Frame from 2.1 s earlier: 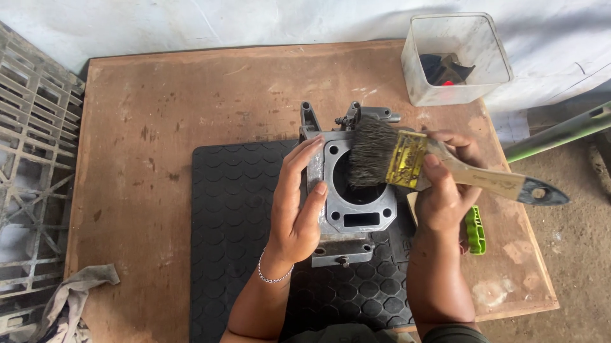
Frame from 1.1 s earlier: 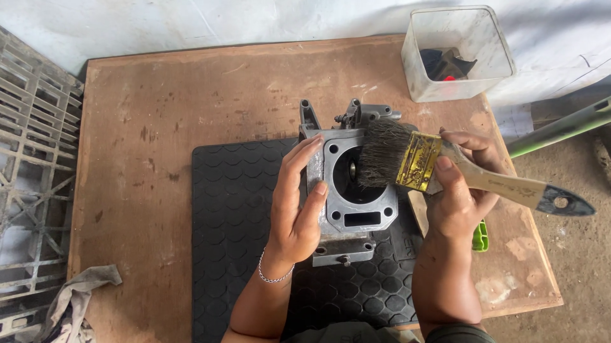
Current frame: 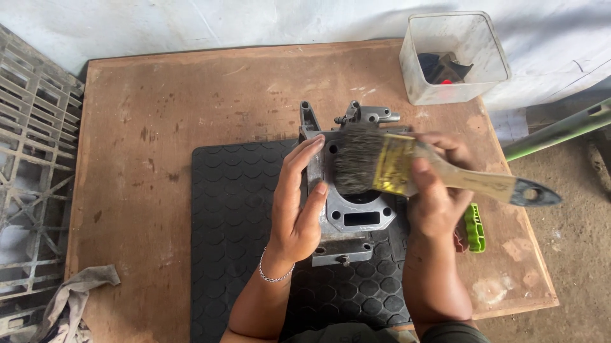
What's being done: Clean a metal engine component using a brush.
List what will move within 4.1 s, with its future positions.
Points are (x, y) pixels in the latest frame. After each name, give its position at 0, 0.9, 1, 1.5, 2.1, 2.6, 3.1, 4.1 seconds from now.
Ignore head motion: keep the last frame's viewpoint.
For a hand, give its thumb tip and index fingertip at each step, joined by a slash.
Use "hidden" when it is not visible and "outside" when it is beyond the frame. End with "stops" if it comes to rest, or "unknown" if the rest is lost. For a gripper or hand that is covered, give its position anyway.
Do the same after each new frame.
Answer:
wooden-handled paintbrush with yellow ferrule: (420, 167) (413, 161) (414, 160) (445, 166) (430, 158) (417, 155) (435, 158) (419, 152)
grey metal engine cylinder block: (351, 191) (349, 191) (349, 191) (344, 191) (337, 182) (335, 179) (341, 182) (357, 186)
right hand: (414, 160)/(426, 135) (410, 163)/(414, 134) (415, 161)/(417, 133) (445, 167)/(451, 137) (432, 158)/(438, 131) (421, 159)/(424, 130) (436, 159)/(442, 132) (408, 147)/(415, 124)

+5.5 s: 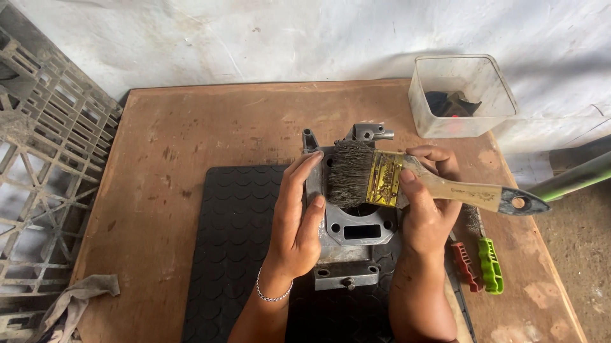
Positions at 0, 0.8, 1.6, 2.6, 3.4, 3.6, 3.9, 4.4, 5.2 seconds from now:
wooden-handled paintbrush with yellow ferrule: (411, 180) (413, 180) (415, 179) (444, 178) (433, 179) (405, 180) (436, 174) (410, 179) (416, 177)
right hand: (397, 177)/(410, 156) (402, 174)/(413, 155) (402, 171)/(414, 151) (442, 173)/(456, 154) (426, 171)/(441, 150) (393, 175)/(407, 152) (430, 167)/(446, 149) (400, 175)/(414, 152) (406, 165)/(421, 146)

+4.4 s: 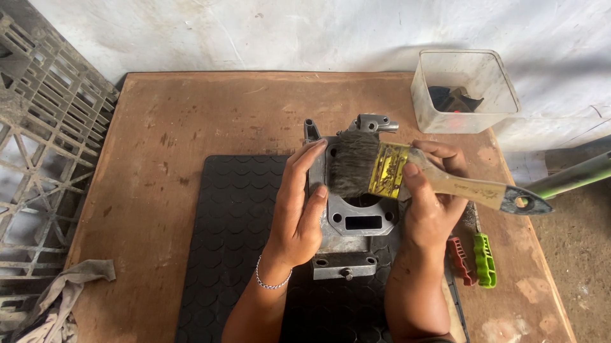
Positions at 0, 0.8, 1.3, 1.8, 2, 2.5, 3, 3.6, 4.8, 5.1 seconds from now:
wooden-handled paintbrush with yellow ferrule: (415, 172) (422, 170) (425, 174) (443, 172) (436, 176) (440, 166) (422, 167) (415, 168) (425, 175) (426, 168)
right hand: (405, 167)/(420, 145) (412, 158)/(428, 139) (414, 165)/(432, 143) (438, 171)/(453, 150) (432, 176)/(449, 151) (432, 159)/(452, 142) (410, 161)/(427, 142) (406, 160)/(422, 140) (413, 166)/(430, 143) (415, 163)/(433, 143)

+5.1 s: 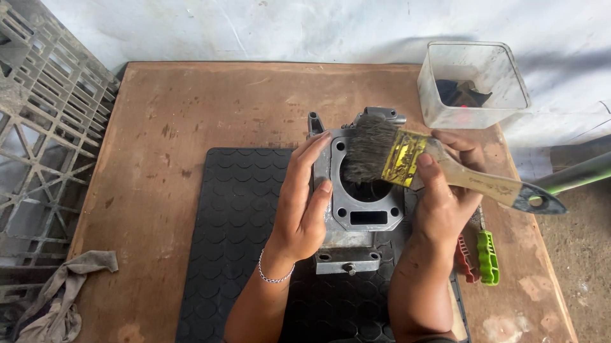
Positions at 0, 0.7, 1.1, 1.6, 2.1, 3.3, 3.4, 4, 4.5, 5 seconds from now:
wooden-handled paintbrush with yellow ferrule: (432, 163) (437, 163) (423, 165) (436, 170) (447, 171) (415, 148) (413, 148) (402, 196) (410, 193) (428, 155)
grey metal engine cylinder block: (358, 191) (358, 192) (357, 191) (358, 191) (357, 191) (353, 198) (353, 198) (342, 192) (356, 194) (381, 208)
left hand: (328, 179)/(331, 135) (327, 177)/(330, 133) (323, 176)/(328, 133) (330, 180)/(333, 136) (329, 182)/(328, 139) (351, 235)/(320, 138) (351, 244)/(318, 137) (343, 239)/(309, 128) (354, 245)/(317, 133) (370, 254)/(332, 144)
right hand: (420, 157)/(440, 137) (420, 155)/(443, 137) (413, 156)/(433, 135) (424, 165)/(445, 143) (442, 171)/(461, 147) (400, 142)/(414, 121) (398, 142)/(411, 119) (384, 189)/(402, 164) (390, 187)/(404, 162) (419, 153)/(430, 129)

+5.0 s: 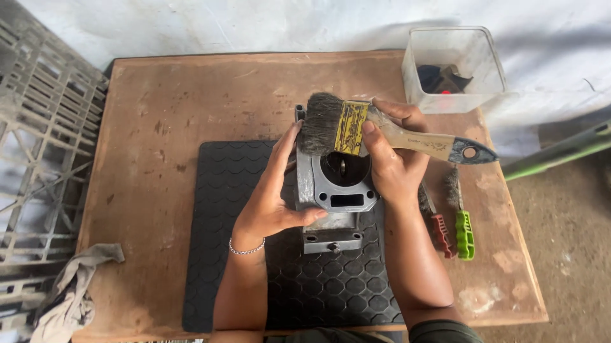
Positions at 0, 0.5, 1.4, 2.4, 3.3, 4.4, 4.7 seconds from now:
wooden-handled paintbrush with yellow ferrule: (378, 131) (381, 156) (381, 137) (377, 135) (378, 174) (421, 199) (441, 202)
left hand: (330, 217)/(295, 124) (339, 206)/(301, 118) (338, 220)/(306, 126) (325, 195)/(311, 143) (351, 208)/(311, 150) (347, 205)/(309, 155) (341, 209)/(311, 165)
right hand: (370, 130)/(380, 109) (366, 151)/(371, 132) (367, 132)/(374, 110) (370, 133)/(377, 117) (363, 170)/(375, 148) (403, 191)/(422, 172) (435, 203)/(449, 184)

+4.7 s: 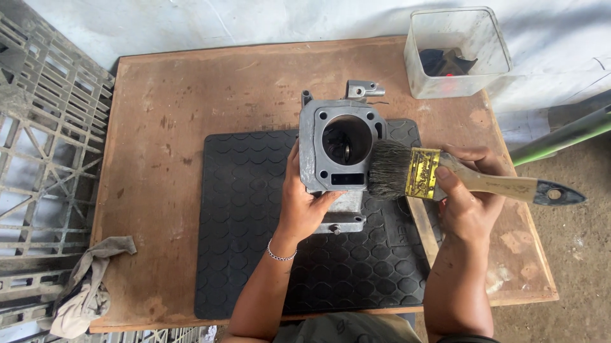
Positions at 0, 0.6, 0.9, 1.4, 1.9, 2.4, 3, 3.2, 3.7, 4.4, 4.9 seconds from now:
wooden-handled paintbrush with yellow ferrule: (450, 175) (451, 133) (449, 120) (446, 125) (446, 121) (445, 120) (447, 121) (446, 119) (444, 111) (445, 163) (394, 174)
left hand: (347, 189)/(314, 144) (346, 190)/(318, 148) (346, 189)/(317, 147) (351, 202)/(296, 127) (339, 197)/(321, 102) (335, 202)/(319, 125) (339, 193)/(316, 118) (340, 194)/(315, 116) (337, 197)/(313, 111) (336, 196)/(307, 104) (337, 196)/(317, 96)
right hand: (444, 176)/(457, 156) (443, 131)/(458, 113) (442, 117)/(451, 95) (429, 117)/(443, 104) (439, 119)/(449, 100) (437, 120)/(442, 101) (437, 123)/(446, 95) (423, 127)/(441, 92) (424, 115)/(433, 83) (430, 167)/(438, 138) (360, 175)/(373, 149)

